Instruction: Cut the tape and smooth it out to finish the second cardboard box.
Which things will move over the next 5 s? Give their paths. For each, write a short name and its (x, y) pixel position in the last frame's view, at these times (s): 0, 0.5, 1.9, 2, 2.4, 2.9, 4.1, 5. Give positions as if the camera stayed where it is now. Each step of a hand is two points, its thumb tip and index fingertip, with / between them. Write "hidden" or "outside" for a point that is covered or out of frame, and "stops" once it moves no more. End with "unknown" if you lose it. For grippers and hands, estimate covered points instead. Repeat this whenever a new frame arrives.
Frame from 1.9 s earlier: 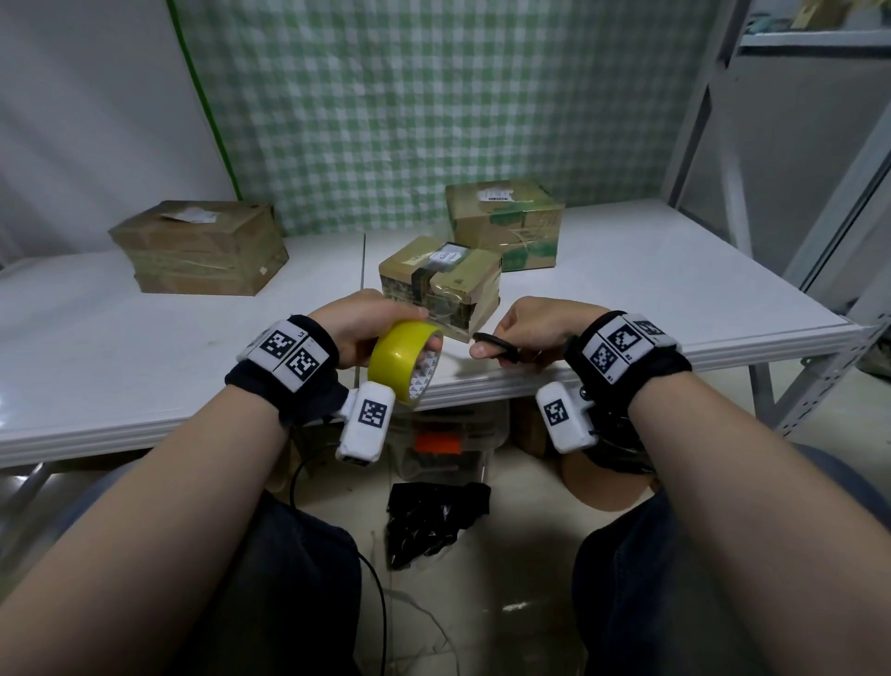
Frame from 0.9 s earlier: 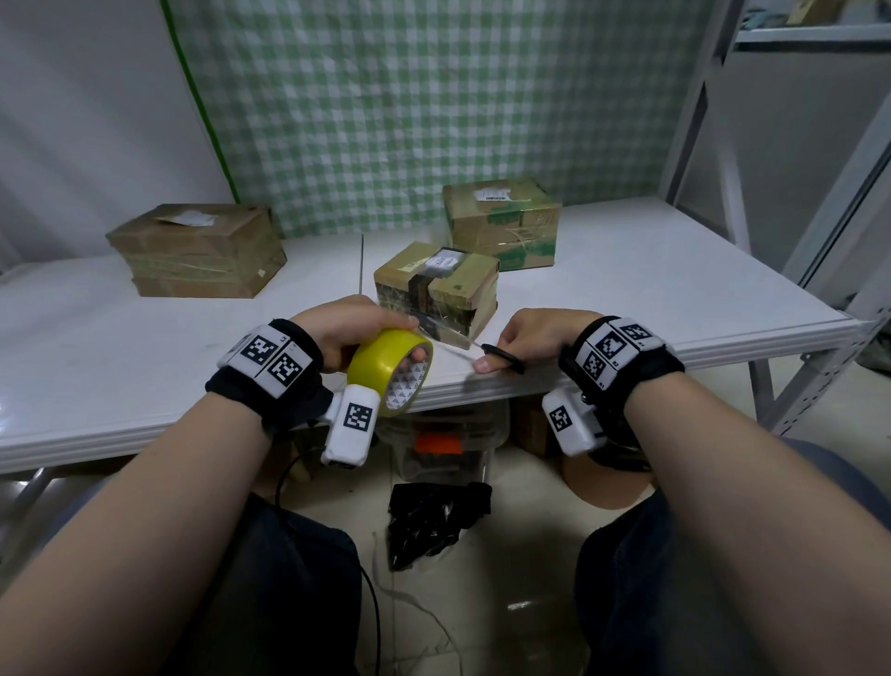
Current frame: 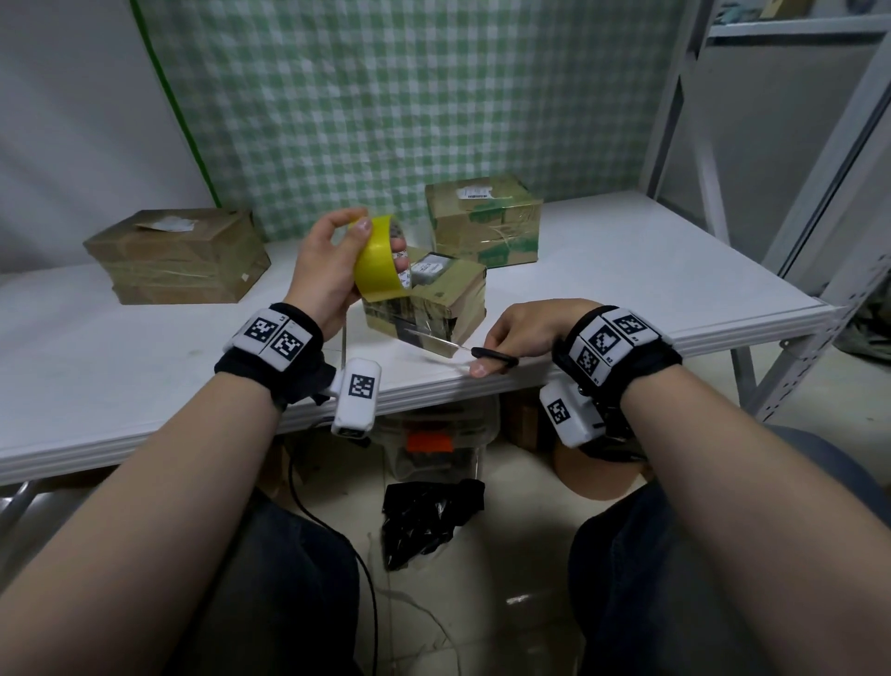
yellow tape roll: (381, 258) (379, 260) (407, 287) (393, 278) (339, 316) (351, 326) (300, 308) (300, 308)
black-handled scissors: (471, 350) (506, 288) (510, 316) stops
small cardboard box with black tape stripe: (429, 301) (429, 301) (429, 301) (429, 301) (406, 301) (410, 300) (417, 308) (413, 324)
left hand: (367, 222)/(366, 218) (364, 224)/(363, 217) (417, 235)/(407, 214) (395, 232)/(382, 213) (341, 291)/(336, 275) (357, 306)/(352, 285) (410, 259)/(403, 253) (409, 259)/(400, 258)
right hand: (469, 370)/(493, 369) (485, 299)/(486, 296) (422, 260)/(423, 251) (426, 240)/(421, 214) (433, 289)/(435, 285) (443, 292)/(443, 279) (430, 217)/(456, 248) (407, 289)/(430, 274)

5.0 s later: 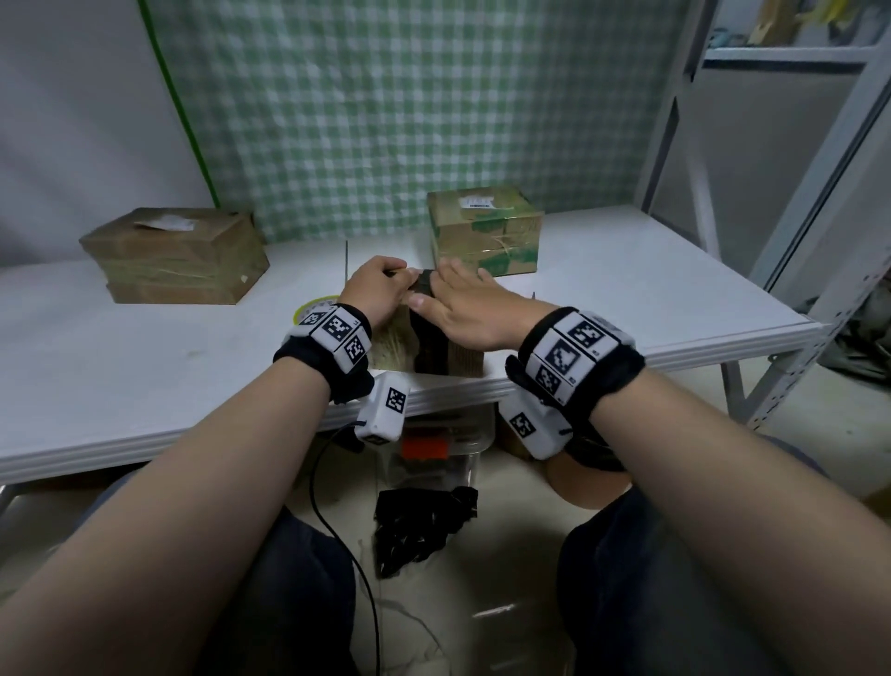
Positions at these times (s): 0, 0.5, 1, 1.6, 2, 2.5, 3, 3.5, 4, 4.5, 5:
small cardboard box with black tape stripe: (429, 332) (430, 320) (431, 332) (433, 334) (434, 332) (425, 313) (422, 330) (424, 331) (426, 329) (422, 313) (425, 332)
left hand: (414, 266)/(404, 265) (408, 263)/(401, 259) (419, 296)/(388, 280) (419, 296)/(387, 276) (418, 297)/(387, 278) (379, 241)/(358, 228) (416, 283)/(377, 267) (416, 282)/(381, 272) (415, 281)/(383, 275) (399, 265)/(376, 263) (417, 303)/(365, 274)
right hand: (415, 296)/(435, 281) (469, 250)/(473, 278) (453, 298)/(452, 313) (444, 276)/(456, 313) (457, 283)/(459, 302) (465, 222)/(457, 262) (432, 273)/(438, 297) (420, 270)/(444, 299) (450, 279)/(455, 290) (444, 231)/(457, 275) (439, 277)/(461, 291)

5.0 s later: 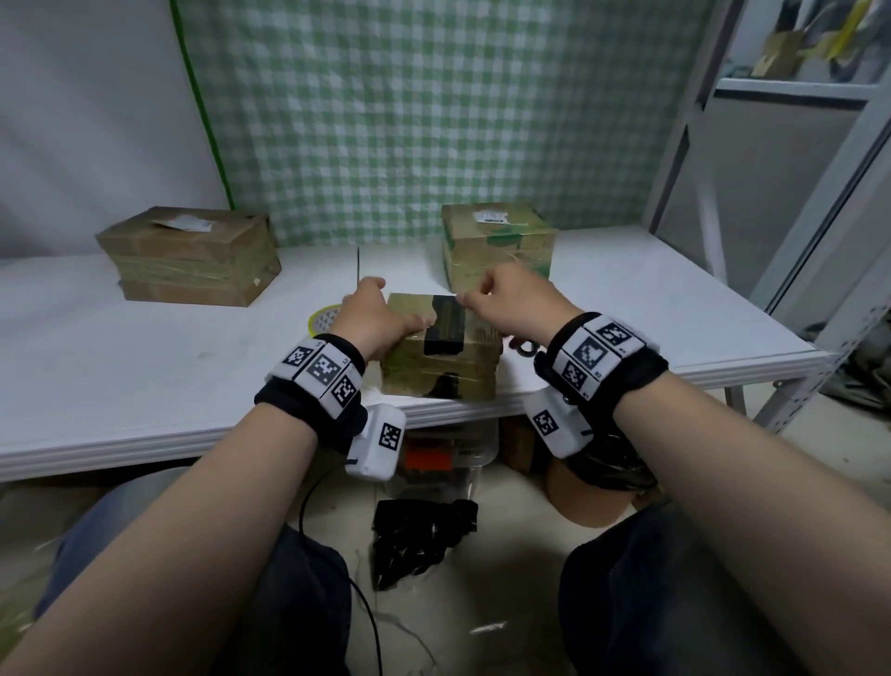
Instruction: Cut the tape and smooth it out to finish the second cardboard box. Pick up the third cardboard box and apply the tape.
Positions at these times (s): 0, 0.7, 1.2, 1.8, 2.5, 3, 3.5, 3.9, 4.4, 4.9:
small cardboard box with black tape stripe: (441, 344) (442, 347) (441, 346) (432, 286) (393, 237) (372, 231) stops
large brown cardboard box with torn white label: (191, 255) (191, 255) (191, 255) (191, 255) (191, 255) (191, 255) (191, 255) (195, 254) (256, 219) (293, 230)
left hand: (435, 316)/(383, 284) (432, 317)/(414, 320) (434, 318)/(414, 315) (387, 249)/(367, 233) (368, 198)/(349, 188) (379, 207)/(372, 194) (261, 213)/(264, 207) (194, 244)/(194, 240) (228, 235)/(227, 242) (257, 249)/(260, 253)
right hand: (458, 290)/(478, 305) (461, 285)/(464, 316) (484, 295)/(482, 315) (478, 243)/(466, 266) (417, 175)/(405, 191) (411, 186)/(402, 209) (301, 215)/(306, 225) (216, 246)/(213, 231) (253, 245)/(261, 255) (316, 214)/(330, 217)

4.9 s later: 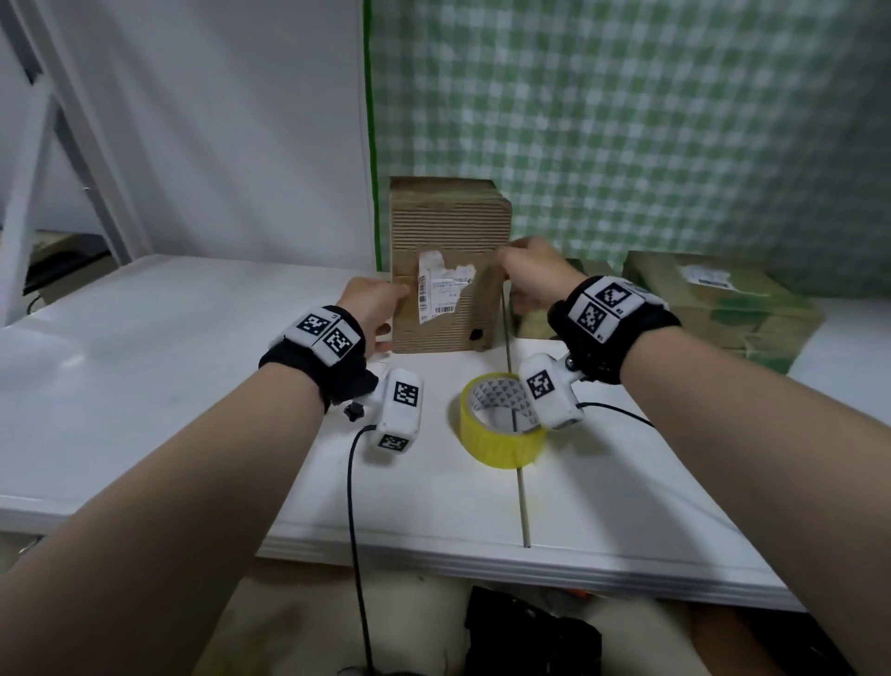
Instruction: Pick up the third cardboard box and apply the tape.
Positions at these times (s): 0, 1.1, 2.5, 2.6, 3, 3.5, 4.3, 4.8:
yellow tape roll: (503, 420) (503, 420) (503, 420) (503, 420) (513, 414) (541, 377) (690, 413) (688, 433)
large brown cardboard box with torn white label: (447, 265) (724, 379) (668, 413) (675, 411) (702, 428) (661, 410) (655, 440) (655, 440)
left hand: (411, 289)/(414, 295) (705, 351)/(655, 356) (629, 360)/(594, 368) (601, 360)/(601, 367) (519, 462)/(514, 453) (607, 333)/(583, 344) (762, 389)/(732, 390) (806, 418)/(776, 419)
right hand: (488, 254)/(497, 256) (890, 338)/(843, 315) (782, 395)/(769, 379) (784, 385)/(776, 368) (708, 420)/(729, 406) (663, 422)/(679, 386) (751, 354)/(746, 362) (751, 351)/(748, 359)

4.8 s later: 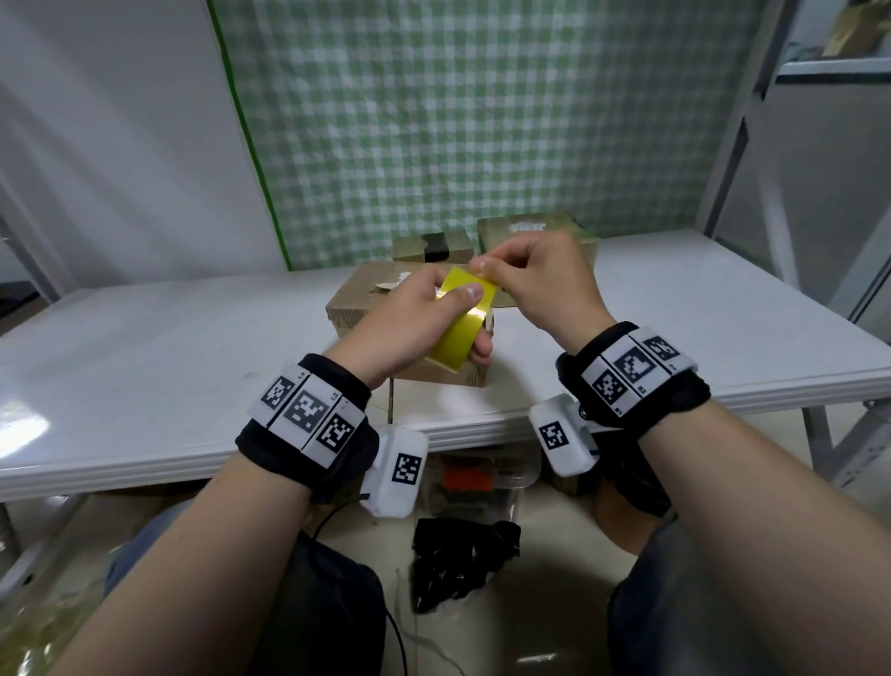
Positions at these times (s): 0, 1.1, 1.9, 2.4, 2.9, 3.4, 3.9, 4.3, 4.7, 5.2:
yellow tape roll: (461, 319) (427, 345) (439, 355) (437, 372) (436, 382) (432, 381) (428, 381) (426, 385) (421, 390) (438, 426)
left hand: (475, 283)/(476, 291) (465, 308)/(462, 290) (475, 322)/(461, 305) (469, 333)/(458, 300) (468, 336)/(466, 296) (470, 339)/(451, 297) (467, 341)/(450, 297) (466, 343)/(450, 298) (466, 335)/(454, 314) (464, 354)/(471, 378)
right hand: (473, 258)/(476, 265) (479, 227)/(484, 234) (478, 269)/(485, 280) (487, 249)/(491, 254) (456, 297)/(478, 272) (471, 272)/(473, 283) (476, 282)/(482, 296) (470, 285)/(478, 294) (476, 278)/(473, 272) (456, 322)/(454, 296)

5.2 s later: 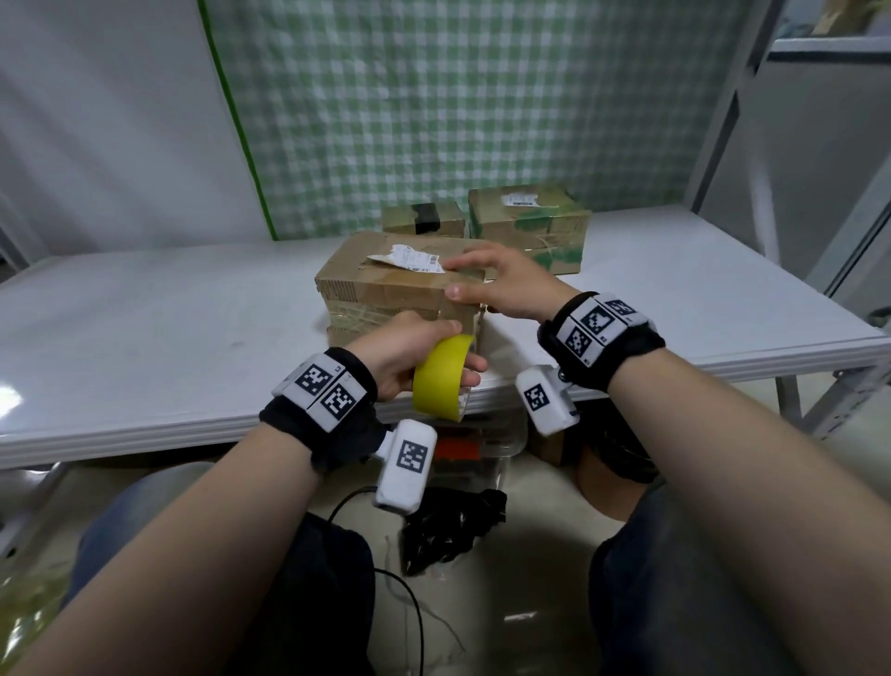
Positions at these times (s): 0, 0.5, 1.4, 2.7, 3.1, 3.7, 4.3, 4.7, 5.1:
yellow tape roll: (443, 376) (456, 363) (457, 362) (443, 365) (434, 368) (411, 300) (403, 289) (405, 304) (431, 313)
black-handled scissors: hidden hidden (577, 330) (513, 331) (510, 335) (512, 352) (552, 317) (535, 332) (535, 332)
large brown cardboard box with torn white label: (404, 289) (413, 275) (426, 280) stops
left hand: (458, 322)/(464, 346) (465, 315)/(475, 330) (465, 313)/(473, 325) (458, 316)/(466, 333) (450, 320)/(463, 345) (399, 253)/(413, 247) (395, 242)/(395, 241) (400, 259)/(407, 263) (435, 266)/(434, 265)
right hand: (449, 290)/(447, 264) (458, 263)/(461, 244) (577, 348)/(606, 339) (509, 350)/(523, 348) (506, 357)/(520, 352) (511, 370)/(521, 353) (546, 330)/(581, 324) (454, 297)/(452, 243) (479, 305)/(462, 233)

